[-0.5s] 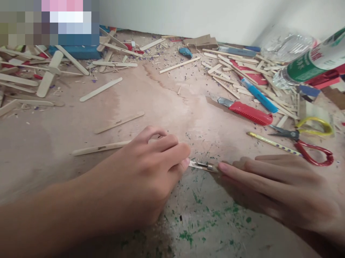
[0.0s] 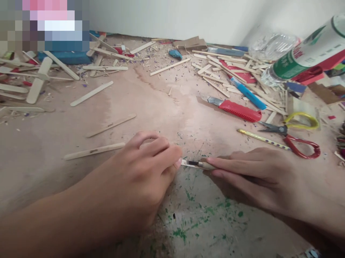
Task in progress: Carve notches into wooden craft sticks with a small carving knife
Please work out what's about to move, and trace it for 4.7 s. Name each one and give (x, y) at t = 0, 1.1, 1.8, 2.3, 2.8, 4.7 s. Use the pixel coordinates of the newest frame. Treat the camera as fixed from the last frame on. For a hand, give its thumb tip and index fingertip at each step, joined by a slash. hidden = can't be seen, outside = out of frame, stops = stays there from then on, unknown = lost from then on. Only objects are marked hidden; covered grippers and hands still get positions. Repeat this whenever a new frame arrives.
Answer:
wooden craft stick: (187, 163) (176, 153) (176, 138) (177, 139) (177, 144) (174, 141)
small carving knife: (208, 166) (212, 119) (207, 131) (203, 139) (201, 142) hidden
left hand: (164, 172)/(172, 176) (161, 142)/(182, 143) (164, 144)/(170, 153) (160, 144)/(167, 154) (162, 141)/(164, 157) (161, 142)/(160, 161)
right hand: (216, 170)/(201, 164) (216, 120)/(205, 123) unknown

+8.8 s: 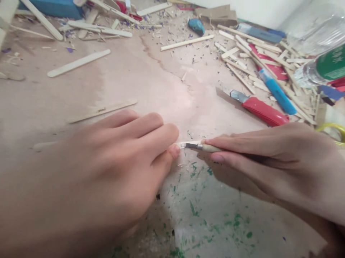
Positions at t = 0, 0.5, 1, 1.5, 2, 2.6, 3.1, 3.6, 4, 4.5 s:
small carving knife: (210, 148) (208, 146) (209, 152) (209, 145) (206, 145) (205, 146) (202, 146) stops
right hand: (210, 158)/(200, 156) (211, 154)/(197, 147) (211, 161)/(199, 149) (214, 149)/(200, 145) (211, 154)/(196, 145) (209, 154)/(197, 142) (201, 152)/(197, 139) (203, 149)/(197, 140) (201, 150)/(198, 139) (201, 150)/(196, 143)

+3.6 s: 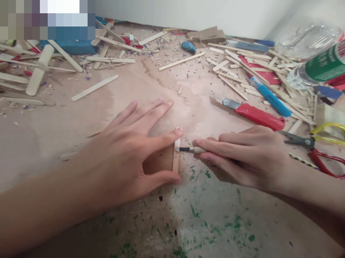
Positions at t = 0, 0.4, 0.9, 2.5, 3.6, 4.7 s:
left hand: (180, 170)/(179, 134) (179, 168)/(180, 131) (181, 172)/(181, 133) (185, 172)/(184, 131) stops
right hand: (200, 154)/(194, 146) (199, 155)/(195, 145) (198, 154)/(194, 148) (217, 144)/(203, 142) (215, 153)/(198, 148) (194, 174)/(184, 155)

